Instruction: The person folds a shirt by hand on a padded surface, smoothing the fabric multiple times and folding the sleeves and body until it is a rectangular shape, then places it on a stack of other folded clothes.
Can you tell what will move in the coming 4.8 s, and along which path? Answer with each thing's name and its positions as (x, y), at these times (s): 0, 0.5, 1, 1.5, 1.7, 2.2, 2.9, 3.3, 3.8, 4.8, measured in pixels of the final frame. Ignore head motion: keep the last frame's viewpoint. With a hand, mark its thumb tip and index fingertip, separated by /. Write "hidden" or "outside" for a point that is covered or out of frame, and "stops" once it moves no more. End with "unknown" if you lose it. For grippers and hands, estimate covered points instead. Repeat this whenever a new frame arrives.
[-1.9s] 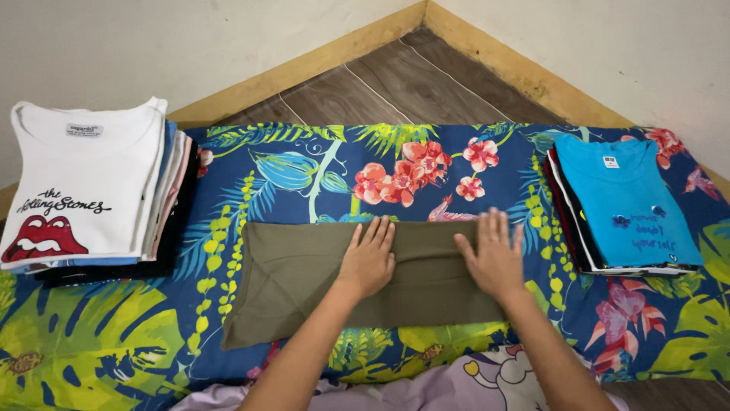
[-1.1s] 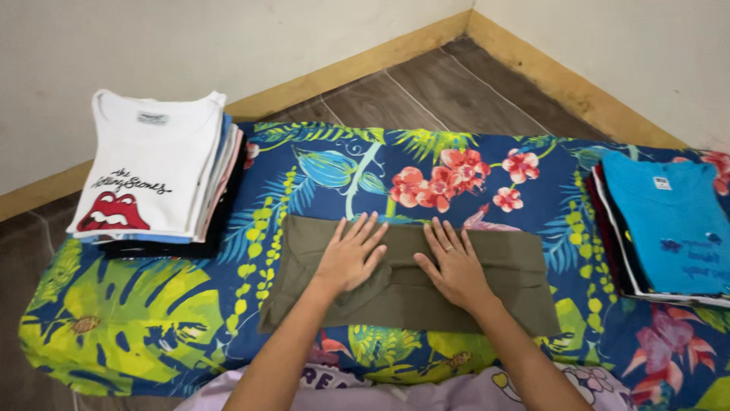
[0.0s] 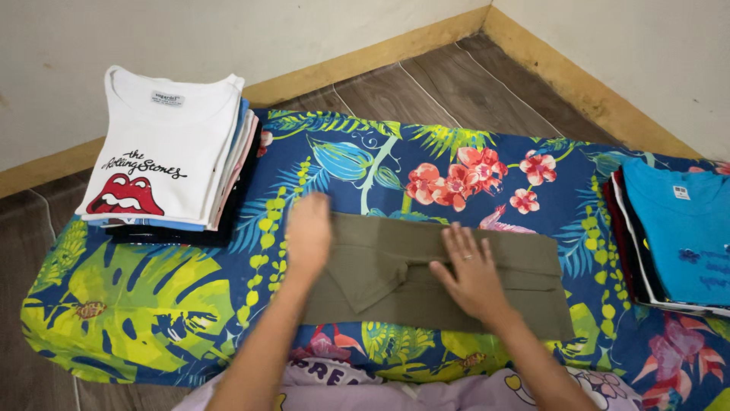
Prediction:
left hand: (324, 214)/(324, 198) (348, 233)/(314, 206) (346, 233)/(304, 209) (347, 232)/(303, 209) (346, 233)/(303, 209) (348, 233)/(305, 210) (346, 232)/(304, 209) (347, 232)/(305, 209) (346, 232)/(304, 209) (455, 266)/(442, 237)
right hand: (435, 267)/(450, 228) (460, 257)/(483, 226) (412, 253)/(425, 219) (499, 252)/(525, 227) (475, 255)/(498, 226) (484, 264)/(498, 235) (410, 266)/(417, 239) (496, 267)/(507, 242) (422, 258)/(433, 230) (473, 268)/(479, 238)

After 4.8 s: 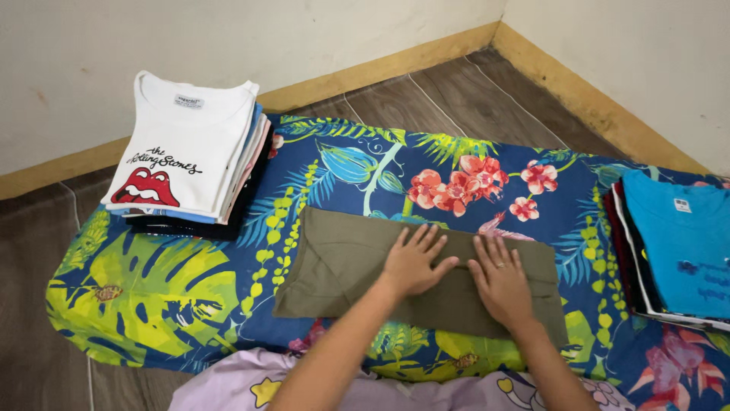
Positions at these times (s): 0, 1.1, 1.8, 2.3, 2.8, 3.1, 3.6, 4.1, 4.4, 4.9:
olive green Nirvana T-shirt: (422, 274) (422, 274) (422, 274) (422, 274) (422, 274) (422, 274) (422, 274) (417, 271) (416, 273) (400, 268)
left hand: (453, 263)/(443, 236) (326, 227)/(324, 211) (372, 263)/(356, 231) (384, 272)/(353, 230) (379, 270)/(353, 230) (380, 270)/(353, 230) (379, 268)/(352, 230) (379, 268)/(353, 229) (381, 263)/(357, 229) (470, 227)/(472, 209)
right hand: (472, 266)/(478, 237) (486, 266)/(495, 239) (485, 266)/(495, 238) (417, 265)/(423, 236) (500, 267)/(516, 241) (494, 256)/(515, 233) (504, 253)/(528, 234) (537, 262)/(557, 276) (536, 259)/(541, 262) (494, 220)/(492, 212)

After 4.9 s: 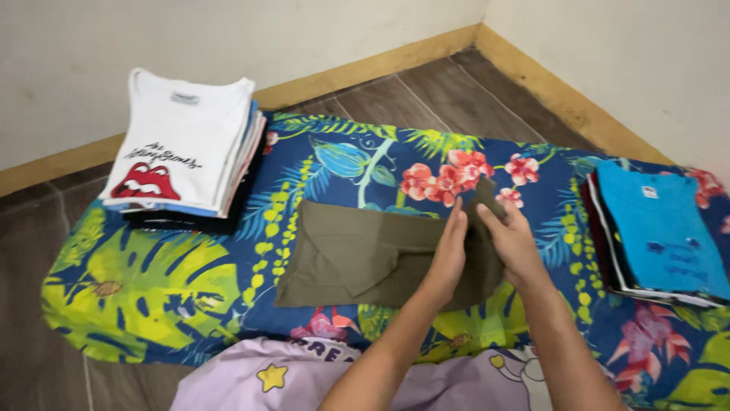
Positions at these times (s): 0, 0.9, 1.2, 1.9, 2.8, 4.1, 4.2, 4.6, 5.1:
olive green Nirvana T-shirt: (397, 253) (357, 253) (360, 256) (358, 256) (360, 260) (355, 256) stops
left hand: (460, 215)/(462, 199) (322, 222)/(327, 217) (326, 236)/(317, 214) (356, 231)/(338, 204) (314, 205)/(306, 203) (296, 287)/(282, 295) (294, 287)/(281, 295) (370, 250)/(359, 227) (330, 228)/(319, 203)
right hand: (483, 208)/(480, 201) (361, 236)/(358, 225) (390, 239)/(393, 221) (383, 250)/(393, 222) (410, 223)/(410, 218) (410, 304)/(412, 301) (407, 306)/(410, 304) (389, 245)/(390, 225) (381, 246)/(387, 223)

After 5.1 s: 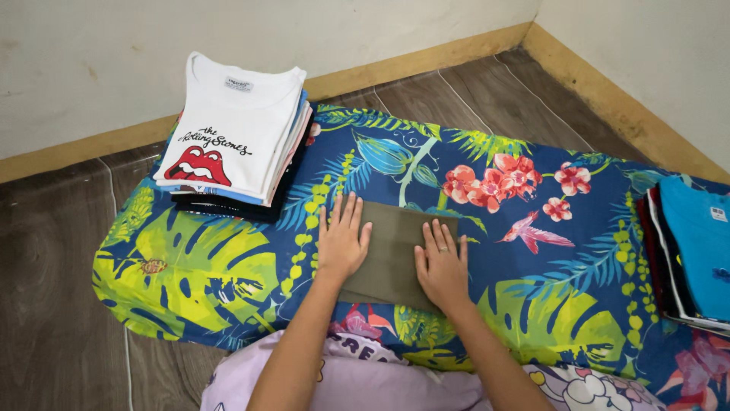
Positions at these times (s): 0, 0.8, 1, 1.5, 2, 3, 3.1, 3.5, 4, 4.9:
left hand: (368, 225)/(358, 199) (371, 225)/(344, 196) (370, 224)/(344, 195) (379, 233)/(362, 203) (433, 333)/(429, 325) (442, 331)/(437, 314) (443, 331)/(438, 316) (444, 312)/(446, 311) (448, 310)/(449, 323) (358, 242)/(354, 229)
right hand: (419, 249)/(427, 225) (420, 241)/(441, 218) (406, 262)/(424, 234) (437, 297)/(459, 266) (466, 237)/(466, 218) (451, 233)/(451, 223) (450, 233)/(451, 222) (449, 231)/(451, 222) (449, 220)/(452, 220) (451, 236)/(454, 245)

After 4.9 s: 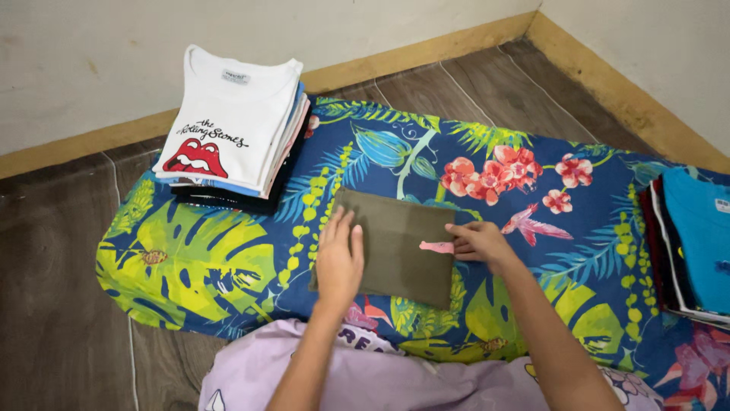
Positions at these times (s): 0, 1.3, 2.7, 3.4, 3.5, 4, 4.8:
olive green Nirvana T-shirt: (387, 248) (406, 204) (403, 245) (404, 240) (405, 239) (400, 235) (401, 234)
left hand: (357, 231)/(352, 219) (380, 176)/(409, 173) (411, 172)/(404, 170) (414, 166)/(406, 157) (418, 171)/(410, 158) (423, 225)/(431, 199) (327, 202)/(319, 193)
right hand: (451, 227)/(454, 235) (474, 250)/(416, 226) (461, 262)/(465, 253) (468, 252)/(473, 251) (469, 253)/(473, 252) (422, 243)/(430, 214) (390, 303)/(395, 271)

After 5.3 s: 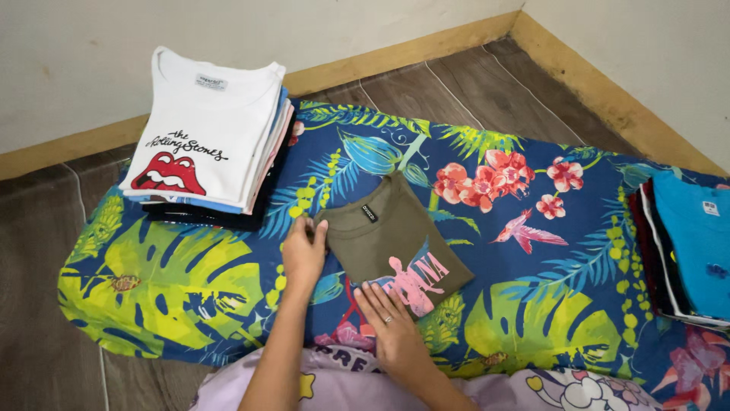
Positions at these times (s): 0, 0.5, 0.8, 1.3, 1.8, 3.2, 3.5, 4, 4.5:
left hand: (325, 221)/(314, 227) (325, 216)/(314, 220) (327, 244)/(323, 252) (379, 314)/(370, 321) (385, 317)/(376, 321) (387, 321)/(370, 314) (389, 277)/(374, 259) (391, 264)/(369, 238) (389, 265)/(353, 242)
right hand: (378, 330)/(360, 290) (379, 343)/(356, 309) (443, 296)/(444, 271) (466, 281)/(470, 274) (462, 269)/(468, 266) (458, 272)/(471, 259) (428, 255)/(428, 236) (396, 244)/(399, 212) (410, 245)/(411, 216)

